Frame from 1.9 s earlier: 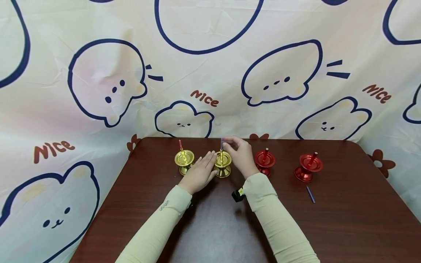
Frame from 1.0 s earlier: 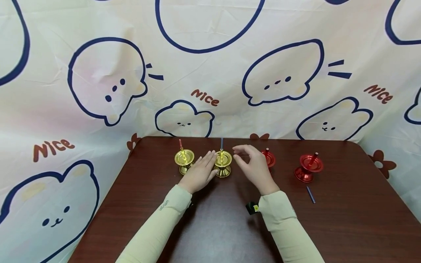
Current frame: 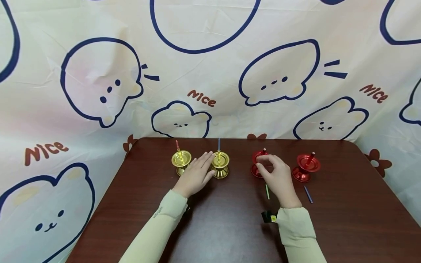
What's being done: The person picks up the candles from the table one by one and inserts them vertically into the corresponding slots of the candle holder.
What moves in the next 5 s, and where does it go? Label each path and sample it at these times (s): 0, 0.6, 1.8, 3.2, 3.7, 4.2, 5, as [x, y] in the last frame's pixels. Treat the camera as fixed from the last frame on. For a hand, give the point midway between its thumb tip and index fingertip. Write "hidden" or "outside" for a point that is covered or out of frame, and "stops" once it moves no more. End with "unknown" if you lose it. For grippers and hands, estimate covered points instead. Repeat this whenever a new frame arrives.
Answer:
left hand: [210, 164] [223, 170] [250, 165] unknown
right hand: [253, 162] [262, 168] [263, 186] [264, 190] [264, 190] [264, 188] [264, 181]

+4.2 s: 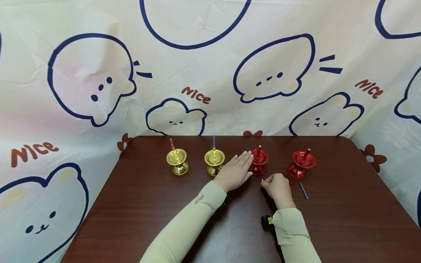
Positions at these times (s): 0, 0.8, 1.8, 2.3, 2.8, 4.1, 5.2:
green candle: [263, 183] [265, 183] [268, 176] [268, 173] [268, 167] [267, 149] [262, 142]
right hand: [259, 186] [259, 179] [263, 170] [264, 166] [264, 161] [264, 145] [260, 137]

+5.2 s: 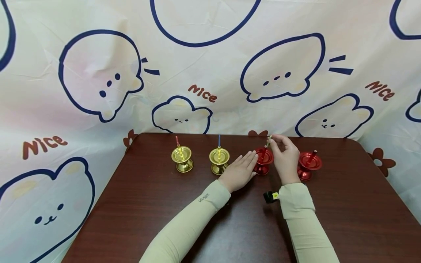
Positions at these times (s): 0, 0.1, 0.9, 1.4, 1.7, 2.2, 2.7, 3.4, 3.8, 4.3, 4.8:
right hand: [266, 137] [266, 136] [264, 137] [263, 137] [263, 138] [263, 138] [263, 138] [263, 138] [264, 139] [271, 142] [279, 151]

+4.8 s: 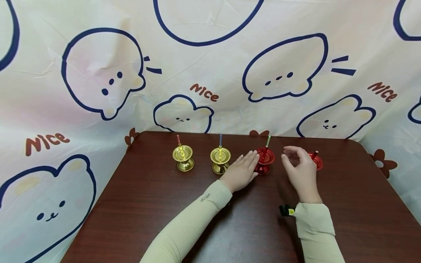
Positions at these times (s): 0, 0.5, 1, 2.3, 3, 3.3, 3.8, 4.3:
right hand: [280, 151] [291, 159] [297, 168] [306, 184] [305, 188] stops

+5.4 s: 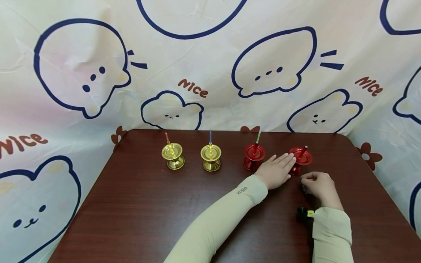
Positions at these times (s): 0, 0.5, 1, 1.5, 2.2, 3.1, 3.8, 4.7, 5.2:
blue candle: [303, 185] [306, 181] [309, 176] [311, 171] [313, 163] [317, 150] [313, 143] [308, 141] [308, 143]
right hand: [299, 179] [302, 174] [304, 168] [307, 163] [313, 156] [318, 142] [312, 137] [308, 135] [309, 137]

